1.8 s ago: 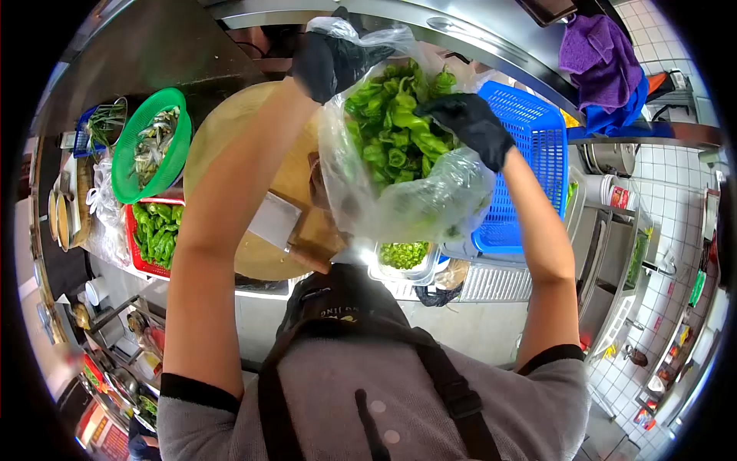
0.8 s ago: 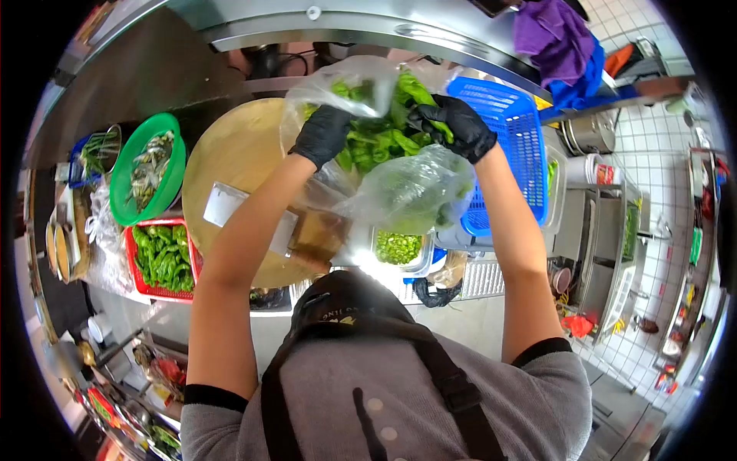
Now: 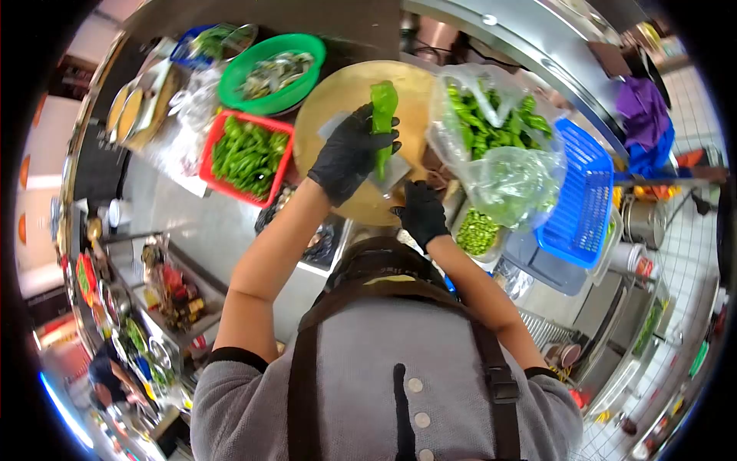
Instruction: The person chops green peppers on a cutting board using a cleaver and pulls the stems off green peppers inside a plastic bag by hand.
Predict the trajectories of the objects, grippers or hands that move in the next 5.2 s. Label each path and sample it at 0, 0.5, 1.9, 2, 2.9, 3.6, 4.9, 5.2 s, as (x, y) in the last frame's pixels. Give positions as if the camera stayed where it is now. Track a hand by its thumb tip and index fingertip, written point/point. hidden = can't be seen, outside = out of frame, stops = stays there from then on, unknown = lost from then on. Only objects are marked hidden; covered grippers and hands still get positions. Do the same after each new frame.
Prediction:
steel cleaver: (386, 167) (385, 143) (341, 161) (336, 161) (390, 154) (367, 147) (362, 174) (378, 178)
long green pepper: (382, 121) (328, 165) (344, 171) (343, 172) (324, 157) (335, 165) (326, 171) (326, 171)
left hand: (391, 134)/(391, 109) (328, 184)/(324, 166) (337, 196)/(336, 170) (336, 197)/(335, 170) (357, 189)/(362, 180) (327, 177)/(322, 159) (261, 196)/(258, 188) (306, 172)/(304, 163)
right hand: (394, 209)/(408, 186) (394, 209)/(400, 191) (357, 217)/(364, 202) (354, 217)/(362, 204) (394, 217)/(396, 213) (377, 228)/(374, 196) (373, 253)/(370, 218) (385, 256)/(383, 221)

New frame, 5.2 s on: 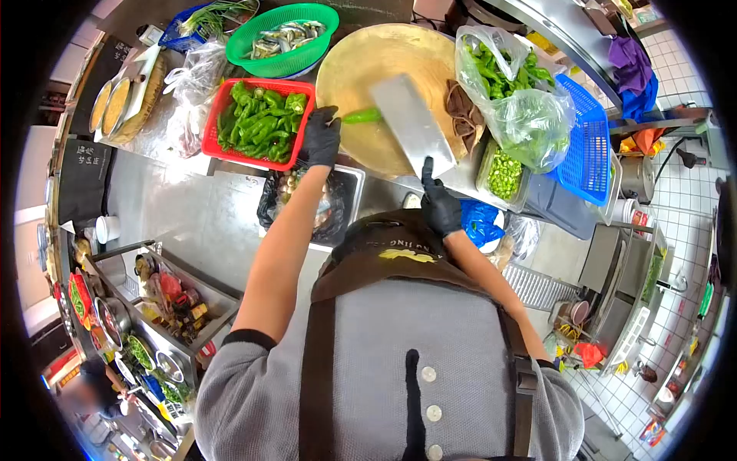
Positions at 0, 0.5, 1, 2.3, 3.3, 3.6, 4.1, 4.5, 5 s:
steel cleaver: (411, 124) (445, 81) (438, 96) (618, 127) (462, 81) (404, 95) (397, 99) (406, 93) (385, 121)
long green pepper: (364, 115) (387, 106) (272, 115) hidden hidden hidden hidden hidden hidden
curved green pepper: hidden hidden hidden hidden (394, 105) (381, 118) (377, 119) (367, 113) (361, 111)
left hand: (337, 122)/(334, 112) (385, 125)/(381, 118) (312, 141)/(302, 128) (533, 62)/(531, 55) (393, 100)/(398, 89) (374, 117)/(381, 103) (371, 118)/(376, 105) (364, 126)/(349, 110) (370, 122)/(364, 122)
right hand: (430, 199)/(426, 162) (429, 154)/(449, 125) (444, 169)/(450, 143) (594, 172)/(600, 161) (494, 144)/(487, 123) (442, 147)/(435, 124) (429, 148)/(424, 139) (442, 155)/(438, 139) (426, 166)/(419, 155)

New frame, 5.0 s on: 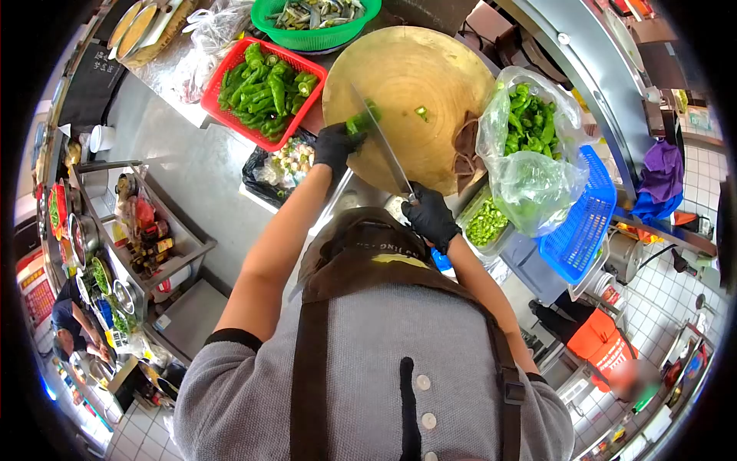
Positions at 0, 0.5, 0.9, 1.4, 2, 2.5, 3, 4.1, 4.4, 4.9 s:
steel cleaver: (382, 141) (393, 129) (468, 169) (441, 139) (452, 142) (418, 156) (468, 185) (449, 134) (430, 136) (426, 119)
curved green pepper: (364, 119) (384, 102) (384, 102) (384, 102) (384, 102) (384, 102) (377, 130) hidden hidden hidden
curved green pepper tip piece: hidden (336, 95) (374, 78) (374, 78) (374, 78) (374, 78) (374, 78) (374, 78) (374, 78) (257, 82)
left hand: (367, 136)/(362, 132) (343, 107)/(347, 95) (425, 131)/(433, 125) (348, 115)/(351, 94) (338, 155)/(330, 130) (272, 185)/(266, 171) (370, 140)/(380, 119) (364, 101)/(363, 88) (343, 101)/(345, 88) (274, 98)/(272, 81)
right hand: (407, 201)/(404, 186) (411, 212)/(416, 188) (436, 251)/(445, 236) (416, 222)/(440, 192) (428, 236)/(451, 210) (419, 231)/(425, 203) (439, 266)/(458, 241) (425, 219)/(449, 191) (421, 219)/(438, 186) (422, 196)/(436, 163)

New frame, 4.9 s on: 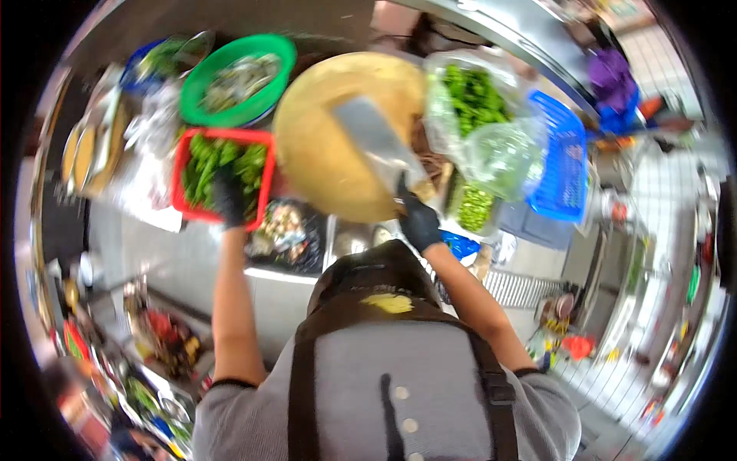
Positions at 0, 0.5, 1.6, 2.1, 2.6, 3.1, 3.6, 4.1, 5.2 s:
clear plastic bag of green peppers: (484, 121) (485, 118) (486, 129) (487, 127) (483, 137) (490, 134) stops
steel cleaver: (378, 141) (358, 128) (358, 128) (358, 128) (358, 128) (358, 128) (356, 127) (344, 125) (370, 106)
large bent green pepper: hidden hidden hidden (503, 154) (493, 157) (499, 126) (343, 153) (324, 162) (308, 144)
left hand: (235, 179)/(226, 165) (473, 106)/(484, 102) (495, 143)/(506, 131) (490, 188)/(513, 171) (498, 199)/(503, 190) (479, 124)/(483, 118) (349, 152)/(348, 149) (324, 162)/(310, 158) (308, 142)/(293, 123)
right hand: (405, 213)/(403, 178) (522, 139)/(510, 128) (541, 168)/(535, 149) (534, 136)/(539, 120) (513, 163)/(508, 159) (520, 151)/(522, 136) (395, 171)/(404, 140) (370, 181)/(369, 166) (400, 168)/(401, 166)

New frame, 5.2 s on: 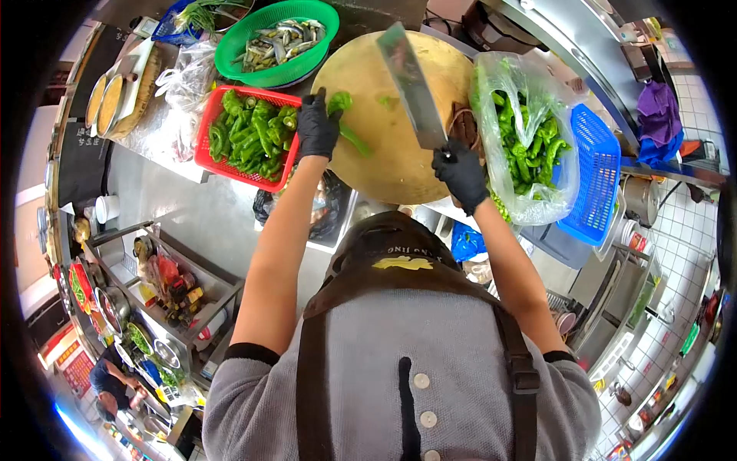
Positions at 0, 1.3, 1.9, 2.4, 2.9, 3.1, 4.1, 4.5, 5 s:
steel cleaver: (412, 86) (351, 137) (489, 178) (427, 163) (409, 163) (401, 169) (430, 173) (389, 161) (407, 113)
large bent green pepper: (342, 115) (359, 119) (359, 119) (370, 127) (375, 158) hidden hidden hidden hidden
slim green pepper tip piece: hidden (334, 139) (333, 103) (333, 103) (333, 103) (333, 103) (382, 130) (349, 128) (309, 128)
left hand: (343, 113)/(329, 91) (333, 153)/(327, 149) (413, 132)/(420, 124) (363, 133)/(365, 116) (304, 211)/(296, 202) (322, 162)/(316, 151) (366, 141)/(369, 122) (294, 163)/(284, 151) (294, 141)/(293, 124)
right hand: (433, 156)/(434, 154) (370, 201)/(377, 194) (448, 275)/(466, 247) (431, 251)/(450, 214) (426, 238)/(426, 208) (427, 239)/(420, 210) (438, 249)/(444, 219) (413, 227)/(413, 195) (426, 184)/(429, 152)

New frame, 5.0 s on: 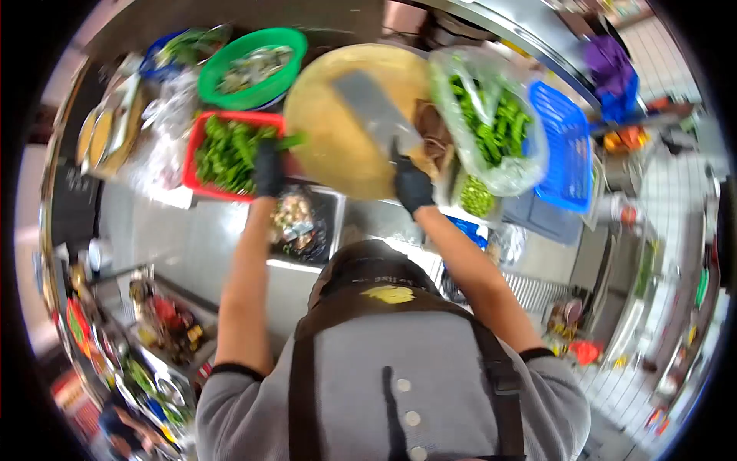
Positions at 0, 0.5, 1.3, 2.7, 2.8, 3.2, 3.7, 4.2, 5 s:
clear plastic bag of green peppers: (488, 119) (494, 116) (499, 109) (500, 102) (503, 95) (500, 96) (495, 98) (495, 98) (487, 101)
steel cleaver: (373, 111) (398, 104) stops
left hand: (275, 153)/(272, 138) (434, 139)/(448, 125) (466, 73)/(474, 49) (464, 37)/(456, 18) (471, 16)/(472, 12) (487, 26)/(484, 13) (488, 32)/(488, 8) (488, 29)/(484, 5) (480, 27)/(476, 18)
right hand: (400, 173)/(397, 140) (488, 143)/(478, 134) (511, 133)/(515, 120) (502, 120)/(497, 114) (504, 115)/(499, 112) (495, 92)/(493, 90) (475, 95)/(473, 88) (458, 83)/(460, 68) (452, 71)/(458, 59)

